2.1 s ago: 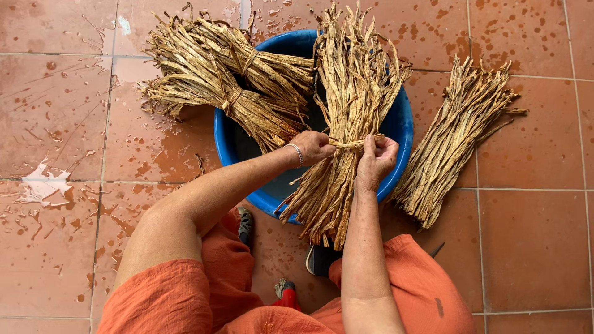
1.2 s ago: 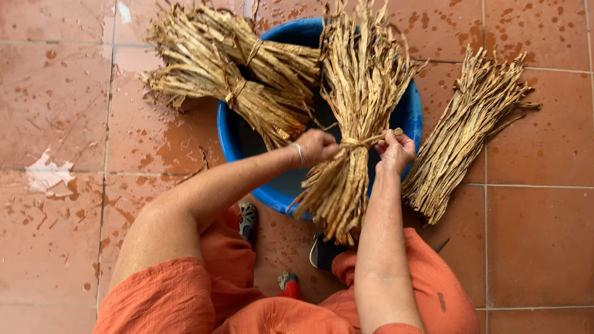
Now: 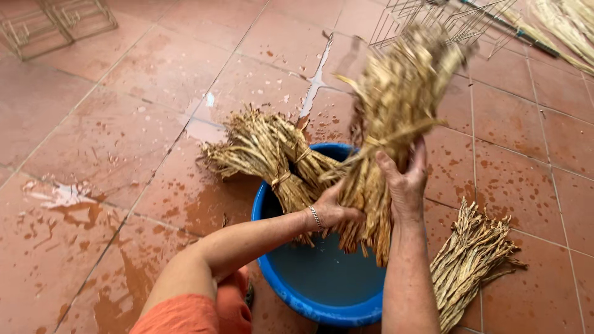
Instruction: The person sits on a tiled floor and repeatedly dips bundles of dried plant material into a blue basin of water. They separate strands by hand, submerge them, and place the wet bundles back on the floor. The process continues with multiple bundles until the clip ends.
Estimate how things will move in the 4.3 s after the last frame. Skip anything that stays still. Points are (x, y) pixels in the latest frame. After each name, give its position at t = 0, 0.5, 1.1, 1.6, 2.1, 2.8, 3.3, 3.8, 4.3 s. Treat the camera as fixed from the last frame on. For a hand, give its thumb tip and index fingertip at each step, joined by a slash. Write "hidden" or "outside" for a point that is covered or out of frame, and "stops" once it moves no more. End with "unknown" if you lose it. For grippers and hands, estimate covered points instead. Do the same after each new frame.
tied bundle of dried stalks: (390, 144) (313, 125) (320, 146) (321, 150) (318, 151) (323, 144) stops
left hand: (362, 218)/(359, 173) (327, 169)/(308, 150) (336, 173)/(314, 145) (323, 171)/(309, 145) (324, 178)/(312, 155) (309, 172)/(307, 175) (298, 173)/(294, 167) (305, 242)/(327, 229) (300, 218)/(311, 212)
right hand: (378, 156)/(412, 128) (372, 232)/(368, 231) (363, 232)/(359, 228) (373, 261)/(368, 264) (373, 233)/(372, 230) (351, 223)/(351, 219) (314, 200)/(317, 186) (345, 234)/(344, 233) (328, 228)/(326, 229)

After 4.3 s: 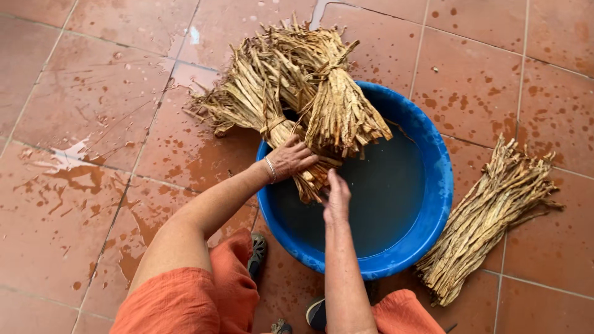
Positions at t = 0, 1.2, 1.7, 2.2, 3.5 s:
tied bundle of dried stalks: (272, 123) (254, 113) (257, 110) (257, 104) (240, 82)
left hand: (302, 165)/(314, 158) (295, 140)/(309, 128) (300, 134)/(300, 120) (298, 104)/(287, 117) (301, 174)/(301, 167)
right hand: (333, 174)/(331, 174) (367, 180)/(367, 178) (328, 124)/(320, 113) (336, 179)/(343, 170) (371, 314)/(386, 316)

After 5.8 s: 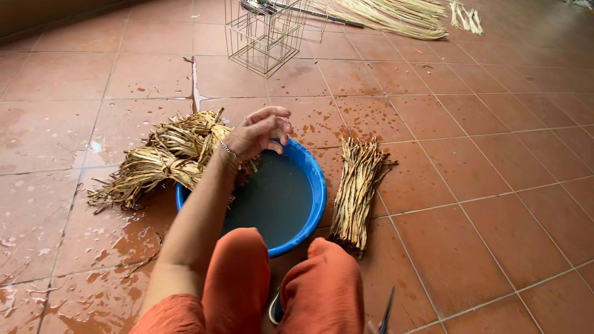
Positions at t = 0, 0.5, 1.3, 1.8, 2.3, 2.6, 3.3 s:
black-handled metal scissors: (385, 320) (366, 183) (266, 163) (276, 163) (299, 174) (300, 188) (306, 217)
left hand: (283, 132)/(286, 125) (318, 165)/(314, 171) (273, 157)/(270, 160) (283, 153)/(278, 158) (300, 165)/(301, 171) (304, 184)/(304, 181) (303, 217)/(304, 221)
right hand: (368, 306)/(375, 307) (350, 187)/(368, 173) (354, 172)/(340, 163) (288, 220)/(292, 209) (350, 214)/(354, 205) (337, 239)/(343, 224) (316, 239)/(320, 223)

